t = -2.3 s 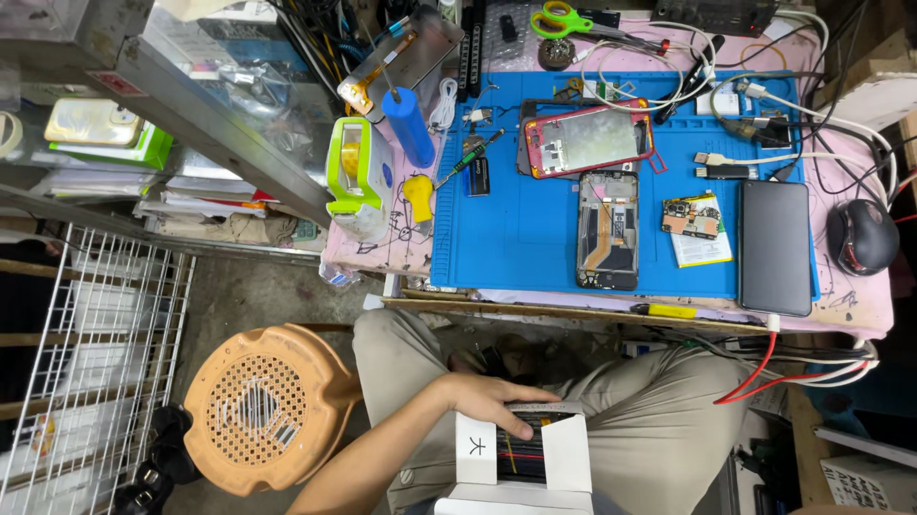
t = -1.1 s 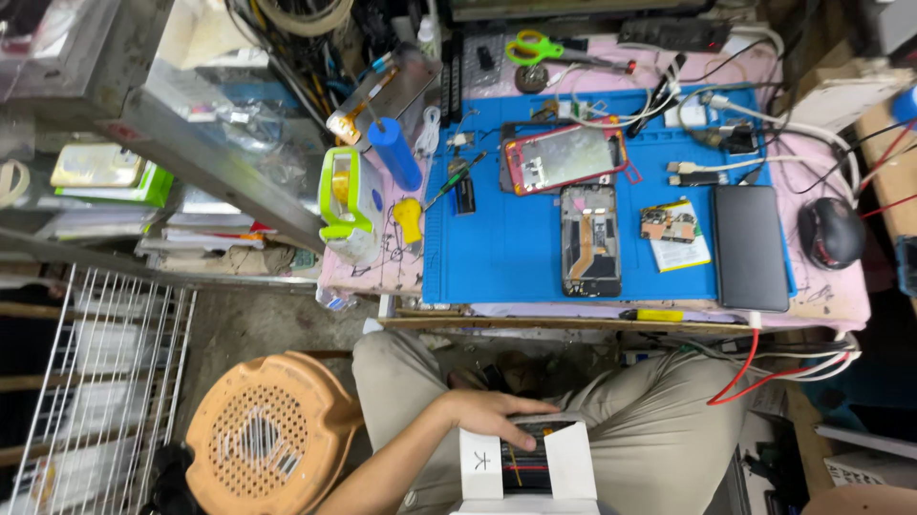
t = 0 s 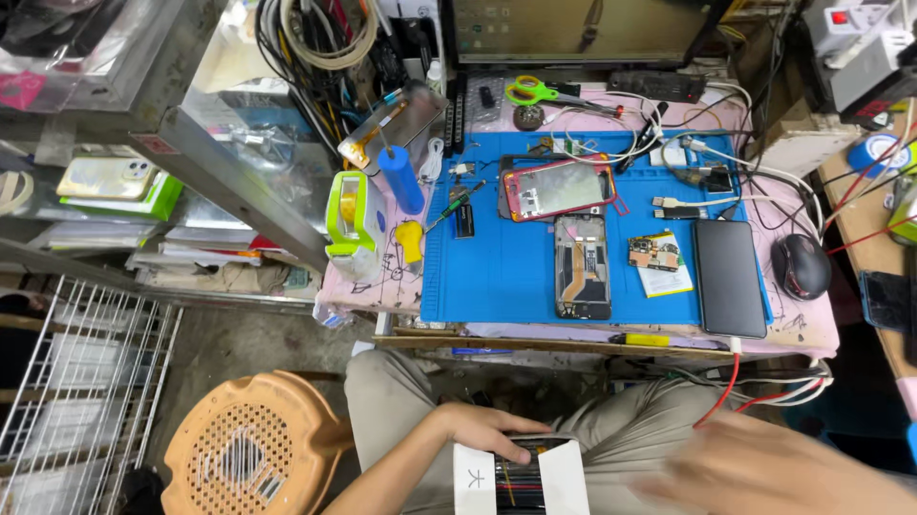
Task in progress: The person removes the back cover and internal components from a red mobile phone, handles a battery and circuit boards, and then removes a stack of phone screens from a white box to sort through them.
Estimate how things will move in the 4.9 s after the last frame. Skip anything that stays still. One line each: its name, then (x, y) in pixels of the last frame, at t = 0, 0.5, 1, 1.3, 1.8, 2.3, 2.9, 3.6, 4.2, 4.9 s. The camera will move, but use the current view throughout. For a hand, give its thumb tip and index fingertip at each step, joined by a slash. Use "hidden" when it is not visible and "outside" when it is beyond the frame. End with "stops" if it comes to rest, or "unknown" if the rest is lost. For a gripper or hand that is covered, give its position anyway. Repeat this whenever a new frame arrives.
white cardboard box: (519, 481) (510, 463) (516, 470) (526, 461) (558, 483) (572, 438) (571, 449) (567, 450) (567, 457) (533, 467)
rubber-banded stack of phone screens: (519, 478) (510, 457) (519, 458) (531, 451) (569, 470) (574, 409) (567, 413) (563, 410) (566, 417) (531, 421)
left hand: (527, 463)/(551, 433) (519, 442)/(537, 406) (525, 441)/(538, 407) (522, 433)/(540, 409) (568, 451)/(576, 404) (554, 478)/(543, 405) (523, 421)/(510, 404) (510, 415)/(499, 375) (516, 418)/(502, 370) (559, 459)/(593, 442)
right hand: (674, 495)/(635, 423) (525, 465)/(541, 398) (544, 460)/(550, 393) (589, 442)/(582, 391) (635, 443)/(580, 423) (636, 372)/(577, 361) (644, 386)/(580, 370) (647, 395)/(601, 388) (648, 397)/(604, 392) (617, 410)/(559, 408)

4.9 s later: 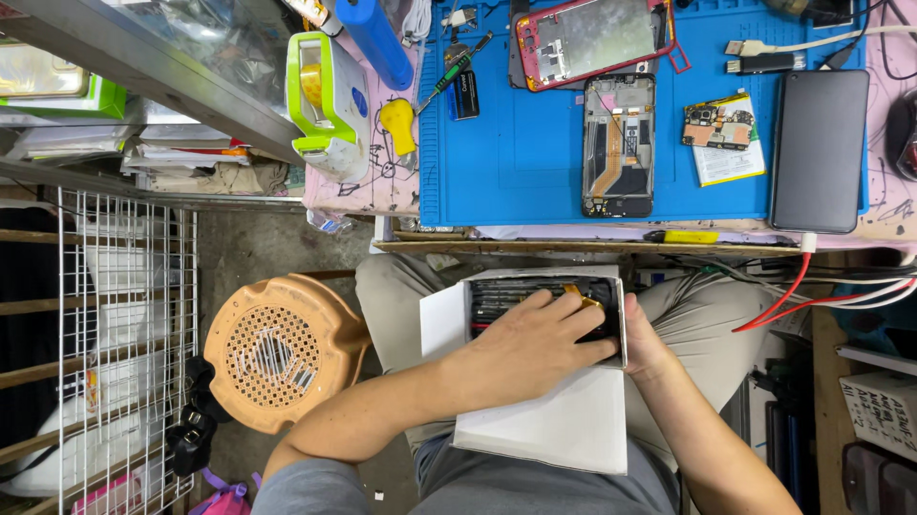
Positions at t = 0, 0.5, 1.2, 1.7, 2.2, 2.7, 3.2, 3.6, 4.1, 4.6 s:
white cardboard box: (542, 358) (530, 350) (580, 357) (544, 342) (551, 352) (552, 358) (563, 360) (572, 356) stops
rubber-banded stack of phone screens: (542, 312) (527, 303) (573, 321) (536, 311) (541, 318) (545, 327) (562, 327) (566, 322) (567, 315) (565, 310)
left hand: (570, 357)/(611, 341) (572, 354)/(594, 338) (483, 301)/(465, 245) (468, 320)/(478, 262) (476, 326)/(488, 266) (484, 331)/(499, 270) (499, 326)/(516, 266) (502, 321)/(520, 259) (503, 312)/(519, 255) (504, 310)/(519, 254)
right hand: (640, 298)/(575, 294) (629, 303)/(568, 263) (676, 302)/(599, 264) (653, 298)/(665, 275) (563, 323)/(573, 283) (556, 353)/(574, 292) (583, 325)/(587, 293) (588, 299)/(596, 293) (593, 301)/(589, 292) (574, 316)/(576, 295)

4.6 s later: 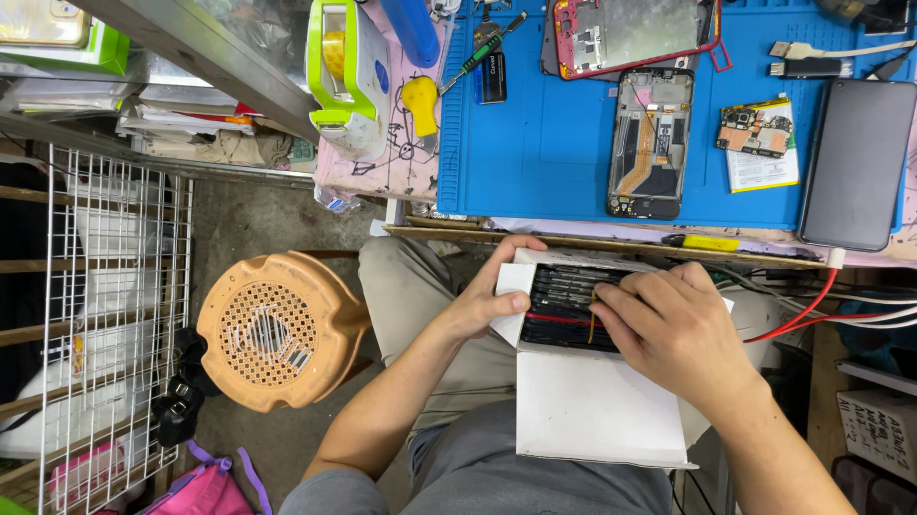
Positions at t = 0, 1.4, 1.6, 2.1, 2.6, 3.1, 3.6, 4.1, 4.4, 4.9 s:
white cardboard box: (596, 348) (590, 369) (592, 362) (590, 370) (600, 366) (616, 351) (616, 357) (322, 319) (256, 326) (245, 326)
rubber-banded stack of phone screens: (587, 306) (570, 324) (574, 320) (572, 324) (589, 325) (726, 292) (819, 316) (804, 320) (778, 314) (713, 317)
phone screen assembly with grey backing: hidden hidden hidden hidden hidden (573, 300) (610, 302) (312, 288) (238, 320) (228, 320)
left hand: (525, 302)/(540, 246) (543, 339)/(551, 267) (544, 326)/(547, 261) (549, 330)/(555, 265) (539, 315)/(539, 261) (534, 295)/(552, 245) (537, 306)/(550, 248) (303, 332)/(332, 269) (254, 309)/(229, 303) (224, 347)/(162, 349)
right hand: (599, 312)/(603, 292) (545, 373)/(555, 300) (558, 360)/(563, 300) (551, 359)/(553, 299) (590, 391)/(577, 309) (802, 349)/(821, 267) (874, 258)/(861, 227) (908, 253)/(838, 211) (869, 239)/(798, 210) (787, 236)/(730, 219)

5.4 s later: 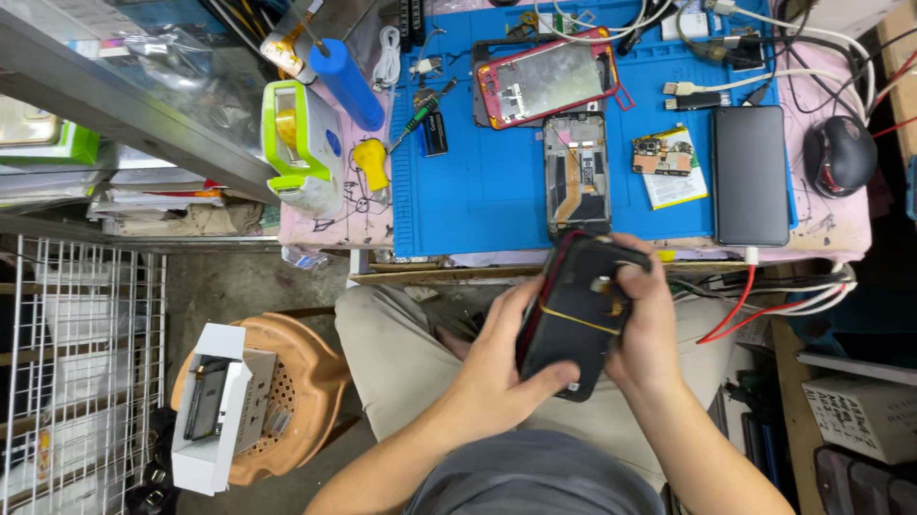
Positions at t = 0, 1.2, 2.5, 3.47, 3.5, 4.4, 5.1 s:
rubber-banded stack of phone screens: (580, 315) (559, 326) (545, 328) (524, 324) (524, 324) (507, 308) (527, 326)
left hand: (553, 375)/(518, 281) (536, 338)/(512, 245) (534, 346)/(504, 244) (524, 343)/(492, 236) (524, 344)/(492, 235) (488, 336)/(476, 227) (524, 340)/(495, 240)
right hand: (637, 274)/(620, 236) (563, 364)/(541, 309) (560, 375)/(544, 308) (541, 377)/(549, 306) (538, 377)/(550, 306) (546, 389)/(555, 307) (555, 362)/(558, 310)

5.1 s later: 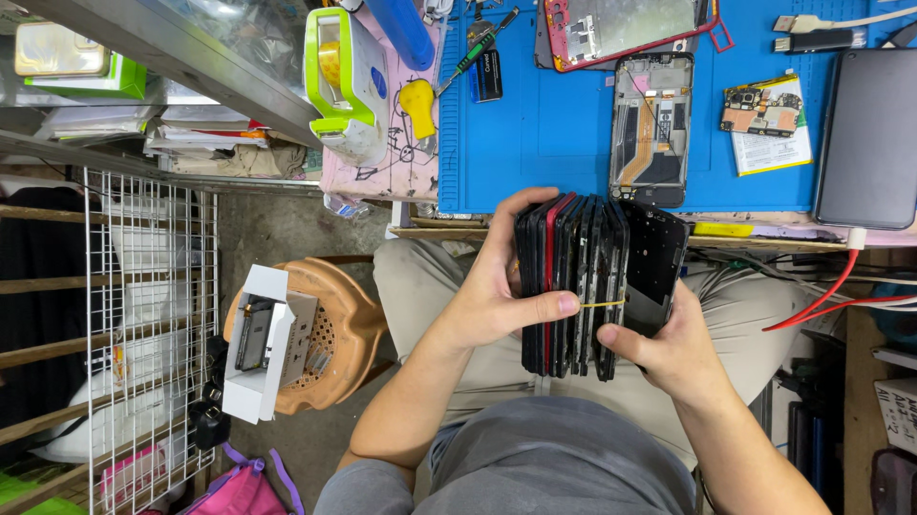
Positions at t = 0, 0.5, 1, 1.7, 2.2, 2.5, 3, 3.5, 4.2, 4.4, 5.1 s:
rubber-banded stack of phone screens: (576, 289) (585, 292) (594, 289) (606, 291) (610, 286) (613, 290) (612, 289) (607, 290) (450, 324) (347, 338) (318, 333)
left hand: (574, 304)/(550, 192) (591, 318)/(555, 197) (573, 304)/(549, 200) (573, 308)/(555, 208) (602, 311)/(566, 208) (584, 303)/(571, 212) (569, 294)/(561, 206) (577, 308)/(547, 202) (412, 382)/(415, 306) (350, 378)/(307, 353) (315, 373)/(275, 357)
right hand: (602, 330)/(611, 274) (606, 328)/(605, 275) (599, 335)/(603, 267) (600, 340)/(593, 270) (588, 344)/(598, 261) (595, 343)/(592, 268) (608, 338)/(595, 265) (603, 349)/(589, 265) (567, 376)/(547, 291) (568, 344)/(561, 302) (574, 327)/(573, 299)

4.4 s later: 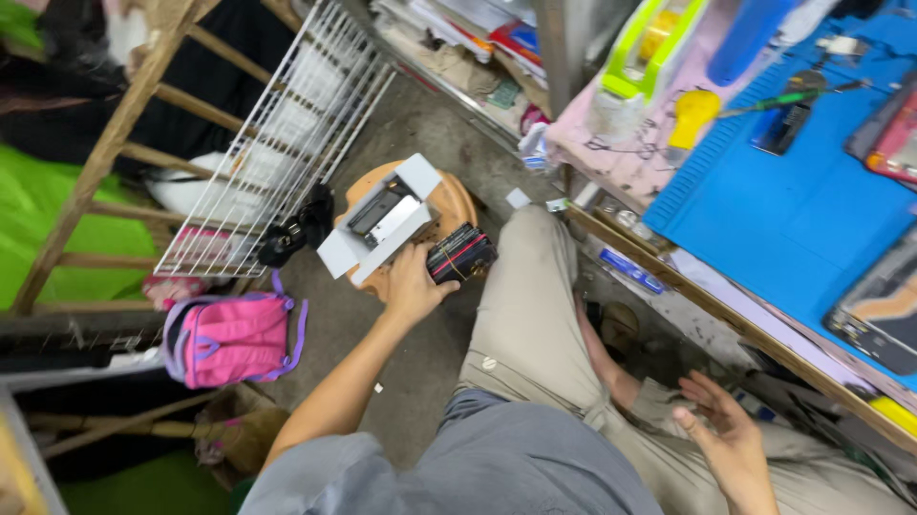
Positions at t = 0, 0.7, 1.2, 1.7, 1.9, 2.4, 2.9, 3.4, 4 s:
rubber-banded stack of phone screens: (461, 256) (440, 235) (428, 249) stops
phone screen assembly with grey backing: (375, 209) (375, 209) (394, 196) (399, 187) (396, 194) (370, 136) (751, 370) (777, 367) (740, 309)
phone screen with gold flex cable: hidden hidden hidden hidden hidden hidden (849, 412) (894, 406) (896, 418)
left hand: (463, 293)/(445, 248) (434, 267)/(417, 232) (364, 204)/(368, 194) (408, 208)/(395, 192) (399, 198)/(390, 185) (385, 160)/(378, 154) (769, 368)/(785, 348) (795, 431)/(808, 364) (730, 319)/(804, 333)
right hand: (676, 414)/(694, 374) (680, 402)/(694, 377) (680, 397)/(692, 376) (711, 399)/(723, 378) (717, 404)/(729, 384) (776, 424)/(853, 393) (806, 443)/(788, 349) (836, 438)/(833, 353) (908, 467)/(870, 395)

